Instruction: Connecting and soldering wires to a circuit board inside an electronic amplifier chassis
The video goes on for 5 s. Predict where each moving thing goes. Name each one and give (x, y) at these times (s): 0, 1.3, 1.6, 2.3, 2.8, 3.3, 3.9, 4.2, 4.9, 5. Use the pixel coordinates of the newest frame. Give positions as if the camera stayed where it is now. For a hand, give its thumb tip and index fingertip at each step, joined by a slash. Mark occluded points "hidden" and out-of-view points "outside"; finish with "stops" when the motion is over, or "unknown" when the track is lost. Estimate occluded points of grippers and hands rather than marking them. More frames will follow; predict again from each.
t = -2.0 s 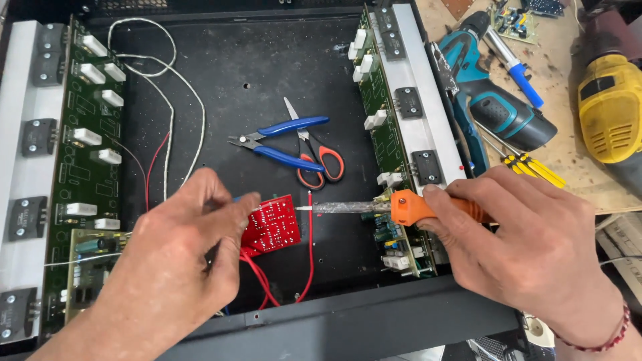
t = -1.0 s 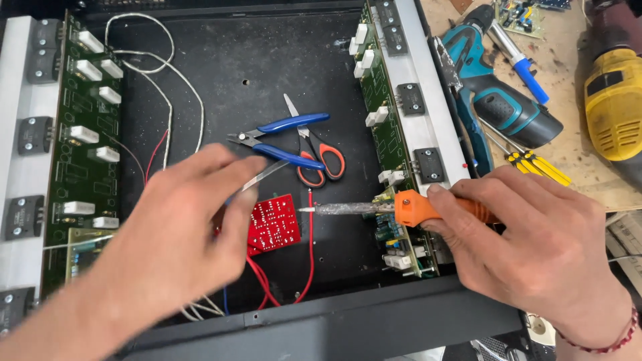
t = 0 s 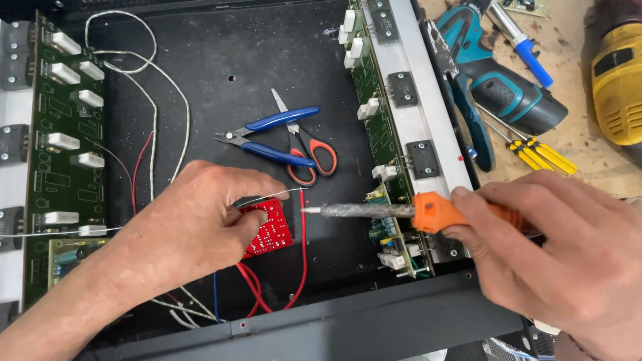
orange soldering iron: (431, 213) (419, 215) (416, 216) (388, 213) stops
solder wire: (108, 230) (105, 232) (65, 259) (86, 263) (88, 263) (90, 262) stops
left hand: (247, 215)/(286, 200) (251, 215)/(287, 190) (231, 201)/(246, 184) (227, 234)/(240, 238) (228, 235)/(244, 239) (227, 235)/(241, 246) (228, 237)/(241, 245) (228, 240)/(227, 259) stops
right hand: (454, 229)/(456, 196) (441, 219)/(443, 199) (435, 219)/(438, 200) (426, 201)/(406, 199) (421, 199)/(405, 196) (418, 198)/(404, 195) (413, 201)/(403, 195) (417, 199)/(406, 198) stops

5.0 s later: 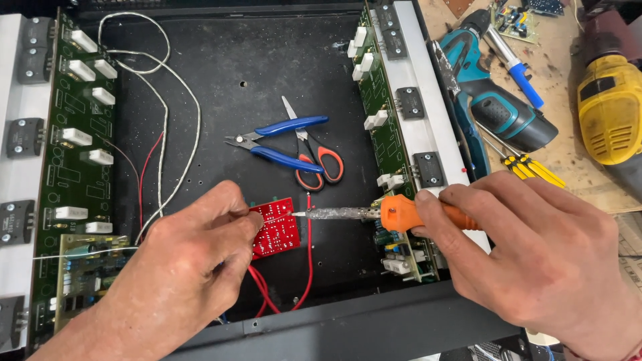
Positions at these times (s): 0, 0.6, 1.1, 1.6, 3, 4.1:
left hand: (245, 235)/(246, 253) (248, 236)/(246, 254) (247, 236)/(253, 248) stops

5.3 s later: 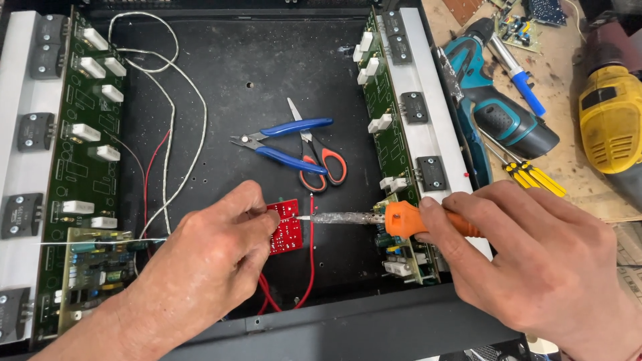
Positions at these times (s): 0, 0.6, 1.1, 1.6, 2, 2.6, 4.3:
orange soldering iron: (402, 220) (402, 219) (419, 223) (410, 223) (406, 220) (404, 218) (580, 163)
solder wire: (125, 241) (125, 241) (123, 242) (122, 243) (123, 243) (125, 241) (128, 174)
left hand: (260, 235)/(254, 252) (264, 233)/(260, 246) (259, 233)/(254, 250) (261, 232)/(260, 244) (261, 230)/(260, 242) (259, 230)/(258, 245) (111, 189)/(88, 133)
right hand: (438, 207)/(424, 209) (438, 207)/(423, 208) (442, 223)/(441, 212) (441, 213)/(432, 212) (439, 210)/(426, 209) (439, 207)/(424, 208) (582, 182)/(587, 185)

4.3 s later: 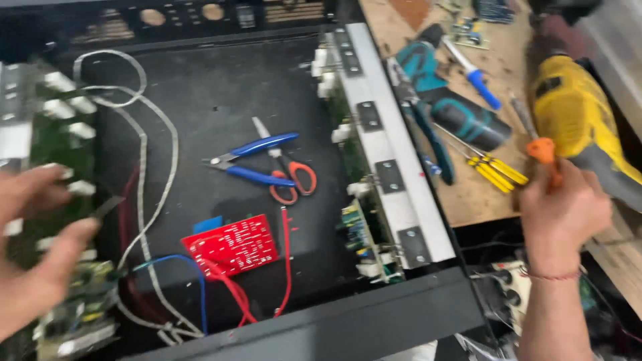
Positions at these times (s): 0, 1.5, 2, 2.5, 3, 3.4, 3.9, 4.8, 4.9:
small red circuit board with blue relays: (233, 248) (253, 312) outside (208, 344) (207, 327) (208, 323) (198, 328) (204, 325) (205, 326)
blue-handled flush cutters: (251, 161) (251, 161) (251, 161) (245, 164) (264, 141) (338, 338) (317, 341) (312, 349) (313, 348)
solder wire: (103, 209) (40, 274) stops
left hand: (88, 225)/(61, 174) (199, 323)/(241, 346) outside outside/(219, 274) outside/(241, 270) outside/(234, 264) outside/(222, 262) outside/(231, 261) outside/(232, 260)
right hand: (546, 170)/(551, 173) (334, 319)/(310, 263) outside/(270, 326) (261, 206)/(276, 170) (264, 171)/(275, 152) outside/(331, 297) outside/(327, 290) outside/(328, 307) outside/(330, 307)

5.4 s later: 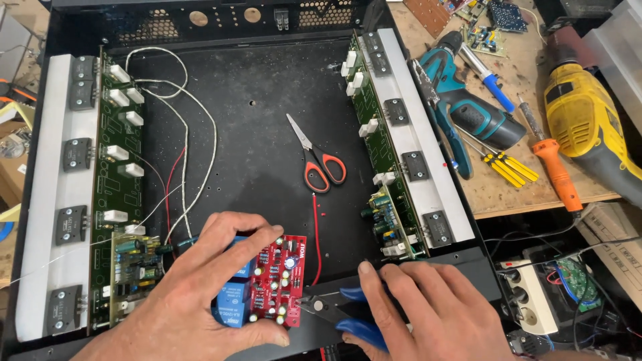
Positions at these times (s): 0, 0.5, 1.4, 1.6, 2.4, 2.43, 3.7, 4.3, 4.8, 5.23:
small red circuit board with blue relays: (264, 280) (262, 279) (264, 278) (264, 279) (265, 279) (264, 278) (287, 259) (278, 236) stops
blue-handled flush cutters: (347, 312) (347, 313) (343, 309) (342, 312) (342, 310) (345, 307) (278, 165) (278, 164) (285, 163) (295, 160)
left hand: (285, 338)/(280, 229) (283, 337)/(280, 228) (284, 337)/(279, 230) (285, 340)/(280, 230) (284, 337)/(281, 229) (285, 336)/(281, 230) (270, 264)/(293, 230) (186, 288)/(221, 232) outside outside
right hand: (337, 328)/(362, 267) (337, 331)/(361, 274) (339, 335)/(358, 270) (340, 331)/(358, 276) (339, 326)/(356, 268) (343, 328)/(358, 264) (288, 184)/(291, 141) (290, 192)/(290, 141) (297, 187)/(297, 140) (306, 184)/(307, 138)

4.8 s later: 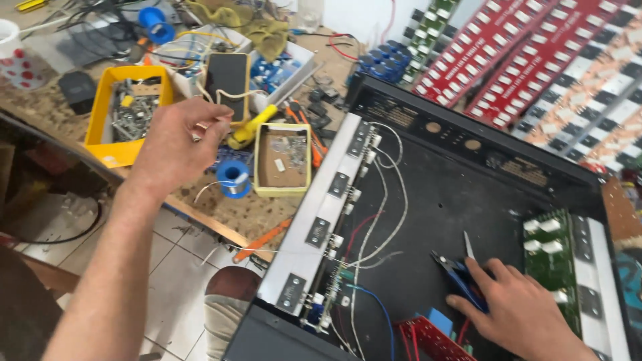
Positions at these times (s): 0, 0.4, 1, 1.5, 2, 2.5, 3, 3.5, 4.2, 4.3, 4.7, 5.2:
blue-handled flush cutters: (459, 277) (464, 277) (461, 276) (512, 283) (512, 284) (515, 291) outside outside outside outside outside outside
small white ceramic resistor: (280, 165) (280, 165) (291, 152) (443, 237) (465, 246) (457, 259) outside outside outside outside outside outside
left hand: (226, 122)/(235, 115) (264, 163)/(278, 135) (281, 158)/(288, 161) (450, 246)/(475, 225) (468, 254)/(501, 227) (466, 266)/(486, 248) outside outside outside outside outside outside
right hand: (453, 301)/(466, 259) (455, 300)/(469, 260) (459, 295)/(467, 260) (491, 296)/(507, 246) (502, 300)/(503, 257) (515, 306)/(497, 263) outside/(546, 359) outside unknown

